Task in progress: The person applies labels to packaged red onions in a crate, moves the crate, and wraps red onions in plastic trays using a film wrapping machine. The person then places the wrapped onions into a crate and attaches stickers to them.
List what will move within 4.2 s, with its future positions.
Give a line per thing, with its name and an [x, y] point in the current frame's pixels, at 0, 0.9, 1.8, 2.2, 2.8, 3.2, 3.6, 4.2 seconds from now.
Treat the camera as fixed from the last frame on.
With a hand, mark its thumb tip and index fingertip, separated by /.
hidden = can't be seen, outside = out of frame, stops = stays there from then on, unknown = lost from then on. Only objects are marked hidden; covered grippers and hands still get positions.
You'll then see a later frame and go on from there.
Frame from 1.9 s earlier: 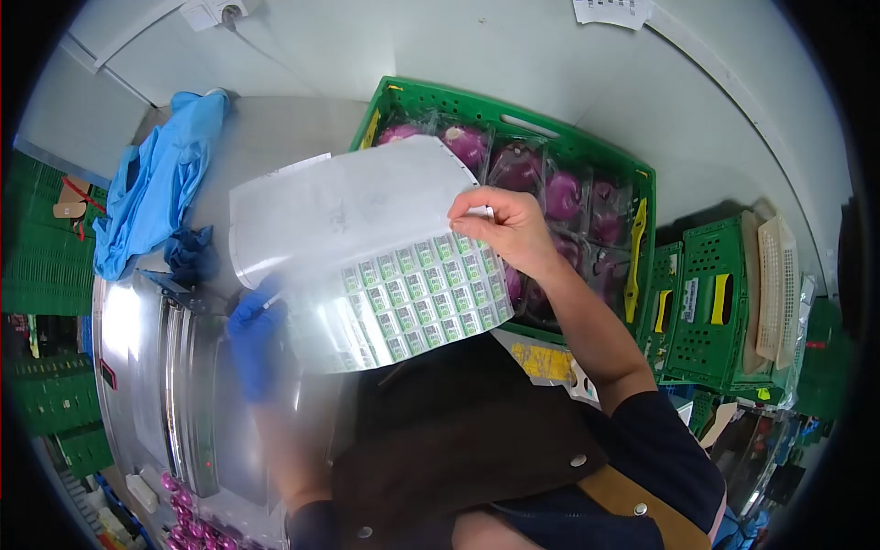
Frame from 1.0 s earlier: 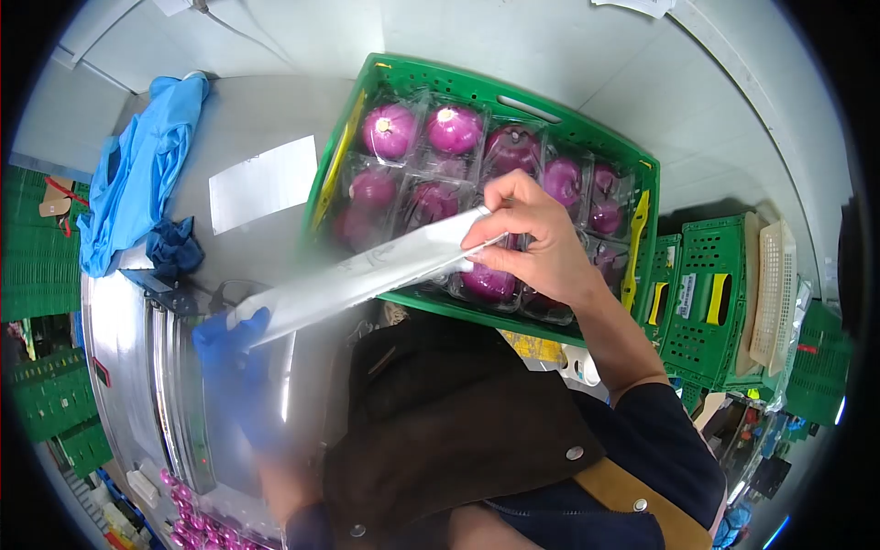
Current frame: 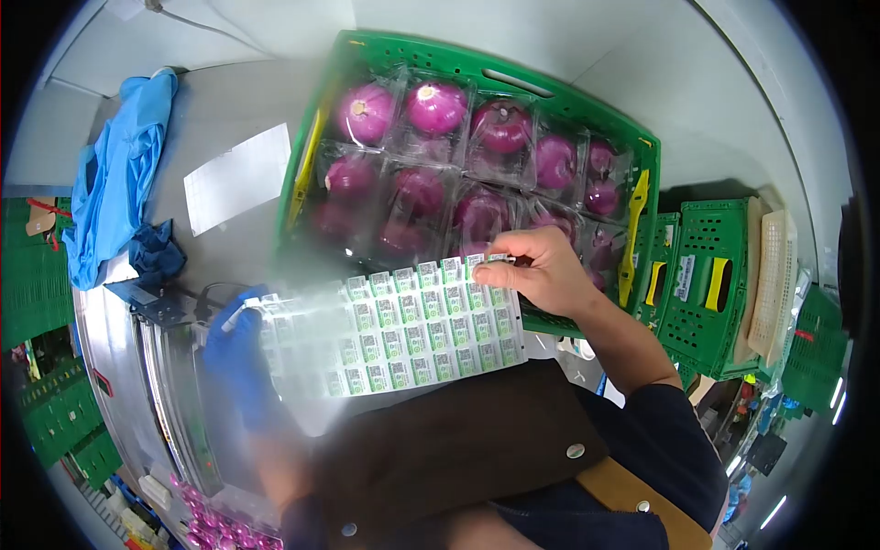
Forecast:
white sheet of green QR labels: [385, 333] [418, 353] [428, 365] [414, 377] [422, 372] stops
left hand: [248, 312]/[251, 299] [288, 291]/[288, 283] [285, 309]/[284, 300] [240, 351]/[264, 323] [280, 320]/[282, 313] [277, 320]/[282, 314] [281, 314]/[286, 310] [279, 313]/[286, 311]
right hand: [479, 277]/[481, 274] [484, 314]/[497, 297] [566, 130]/[564, 123] [563, 98]/[560, 94] [584, 139]/[587, 137] [590, 147]/[595, 146] [592, 159]/[594, 153] [593, 167]/[595, 161]

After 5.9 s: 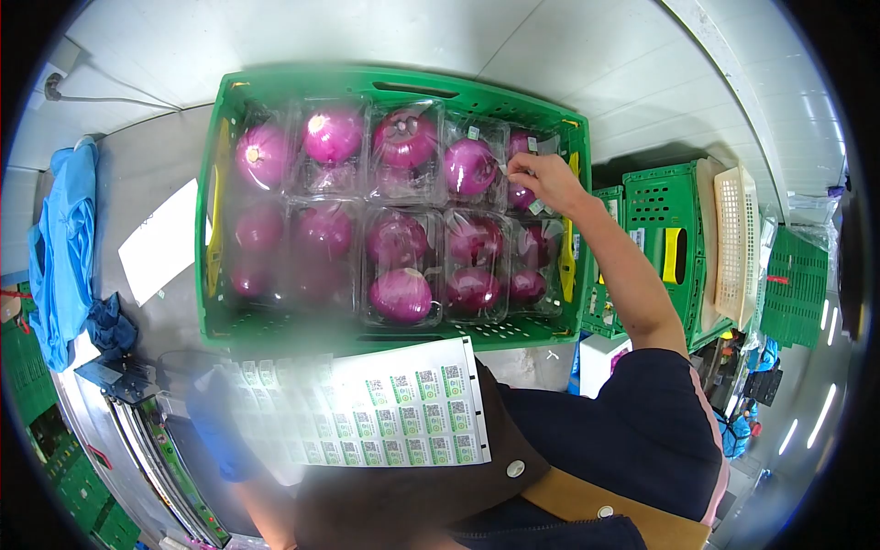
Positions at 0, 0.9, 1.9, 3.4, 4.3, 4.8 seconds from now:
white sheet of green QR labels: hidden [374, 411] [345, 418] [336, 387] [316, 433] [349, 427]
right hand: [514, 179]/[517, 172] [451, 109]/[458, 110] [327, 107]/[309, 98] [286, 349]/[297, 336] [266, 221]/[285, 191] [371, 254]/[359, 218]

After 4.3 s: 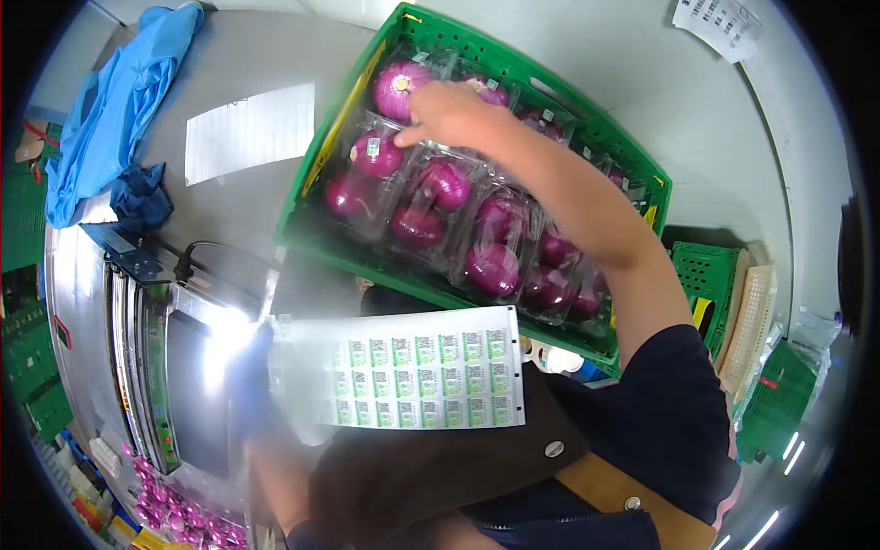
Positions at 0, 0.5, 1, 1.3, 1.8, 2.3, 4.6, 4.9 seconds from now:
white sheet of green QR labels: [396, 371] [408, 379] [443, 386] [446, 388] [439, 373] [139, 130] hidden hidden
green crate of packaged red onions: [474, 186] [474, 186] [474, 186] [474, 186] [474, 186] [474, 186] [509, 448] [530, 478]
left hand: [274, 329]/[280, 325] [280, 330]/[282, 325] [312, 322]/[315, 321] [323, 322]/[324, 321] [313, 317]/[318, 306] [126, 222]/[137, 202] [572, 437]/[567, 427] [604, 472]/[603, 466]
right hand: [403, 146]/[431, 129] [499, 217]/[494, 182] [570, 244]/[564, 221] [601, 238]/[599, 219] [605, 235]/[605, 206] [595, 259]/[610, 227] outside/[512, 547] outside

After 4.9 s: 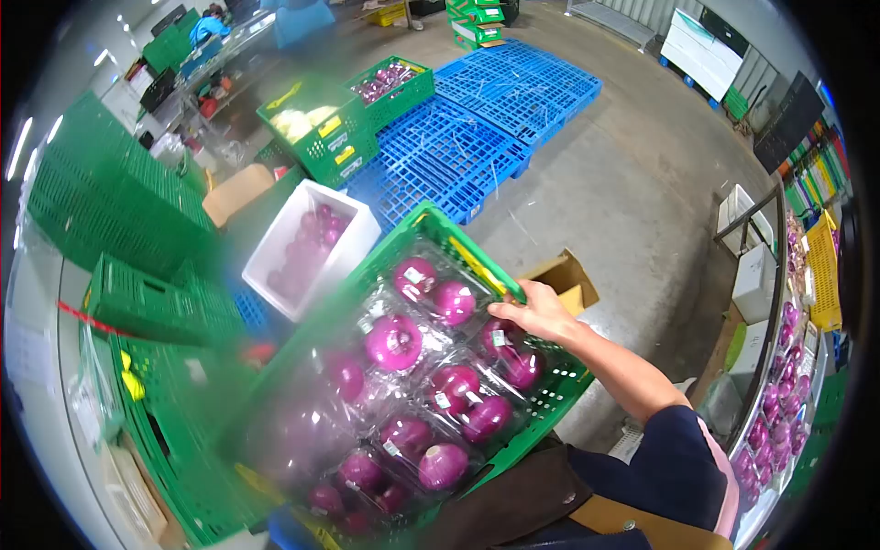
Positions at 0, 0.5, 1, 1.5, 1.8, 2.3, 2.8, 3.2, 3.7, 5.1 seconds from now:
green crate of packaged red onions: [399, 385] [368, 179] [396, 74] [388, 18] [381, 21] [374, 52] [370, 57] [377, 68] [378, 74] [371, 73]
left hand: [286, 500]/[288, 493] [239, 204]/[243, 206] [297, 92]/[300, 92] [321, 27]/[322, 28] [326, 32]/[326, 33] [324, 57]/[327, 61] [333, 49]/[330, 55] [360, 80]/[363, 85] [359, 87]/[362, 91] [397, 61]/[401, 65]
right hand: [492, 309]/[511, 305] [490, 128]/[503, 138] [481, 26]/[489, 32] outside outside [407, 27]/[410, 28] [402, 41]/[406, 45] [410, 40]/[413, 38] [417, 45]/[418, 42] [429, 42]/[432, 45]

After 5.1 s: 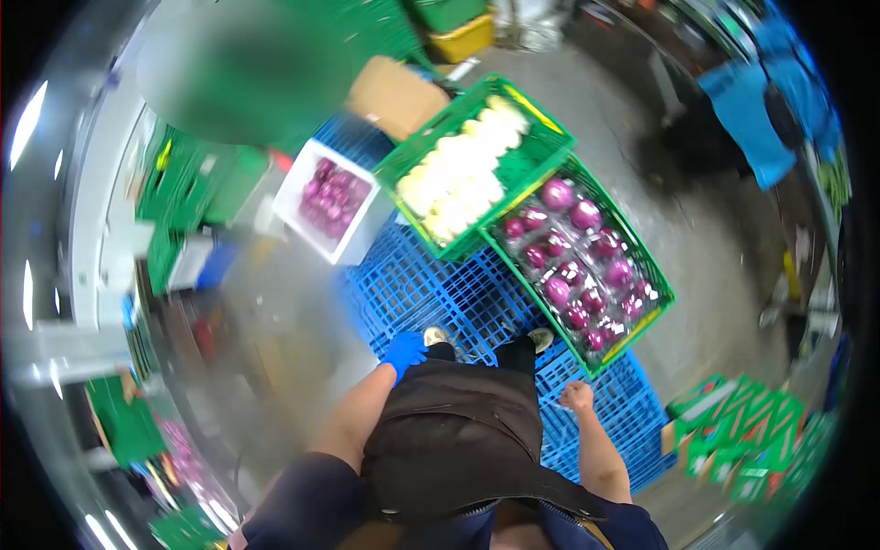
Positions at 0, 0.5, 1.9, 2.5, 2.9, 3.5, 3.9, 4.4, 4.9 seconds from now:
left hand: [419, 338]/[423, 341] [311, 411]/[319, 409] [183, 306]/[186, 305] [152, 268]/[152, 267] [156, 257]/[154, 252] [148, 268]/[150, 262] [153, 270]/[154, 267] [141, 280]/[140, 282] [144, 284]/[143, 285]
right hand: [565, 383]/[564, 385] [410, 313]/[418, 321] [170, 251]/[172, 251] [151, 252]/[153, 248] [135, 234]/[134, 232] [162, 249]/[164, 243] [149, 227]/[151, 221] stops

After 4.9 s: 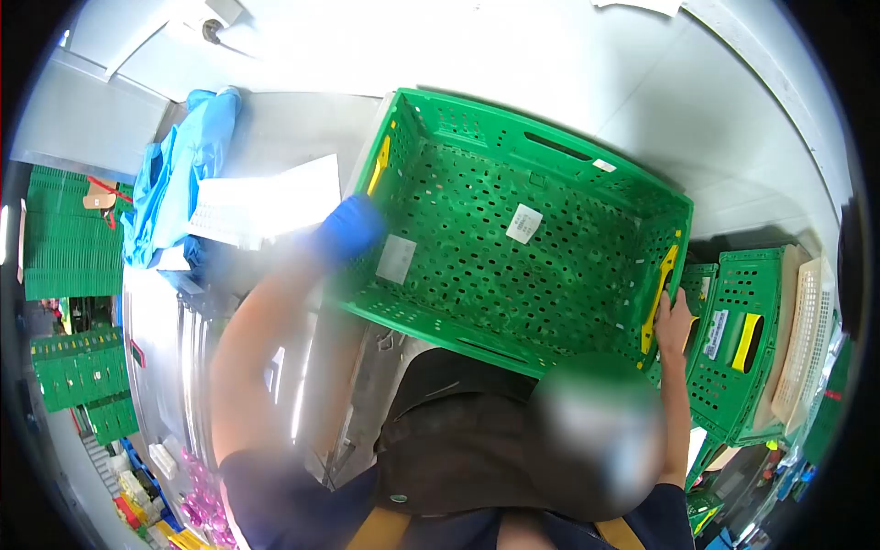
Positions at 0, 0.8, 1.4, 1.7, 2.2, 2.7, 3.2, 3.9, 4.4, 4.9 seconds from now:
empty green folding crate: [512, 236] [510, 219] stops
clear tray with two red onions: hidden [198, 459] [198, 459] [196, 461] [235, 488] [199, 499] [158, 400] [163, 402] [163, 402] [205, 452]
clear plastic wrapping film: hidden [214, 393] [214, 393] [214, 393] [214, 393] [214, 393] [214, 393] [215, 402] [162, 384] [237, 440]
left hand: [360, 228]/[356, 229] [267, 454]/[264, 443] [210, 479]/[217, 475] [211, 467]/[214, 465] [255, 504]/[257, 505] [216, 514]/[218, 515] [167, 429]/[165, 419] [196, 460]/[189, 450] [133, 429]/[127, 419] [189, 464]/[201, 463]
right hand: [666, 293]/[669, 288] [400, 451]/[425, 453] [263, 502]/[262, 499] [257, 511]/[254, 504] [244, 509]/[241, 503] [191, 488]/[187, 477] [161, 385]/[160, 371] [183, 388]/[181, 388] [126, 373]/[124, 355] [175, 422]/[195, 418]

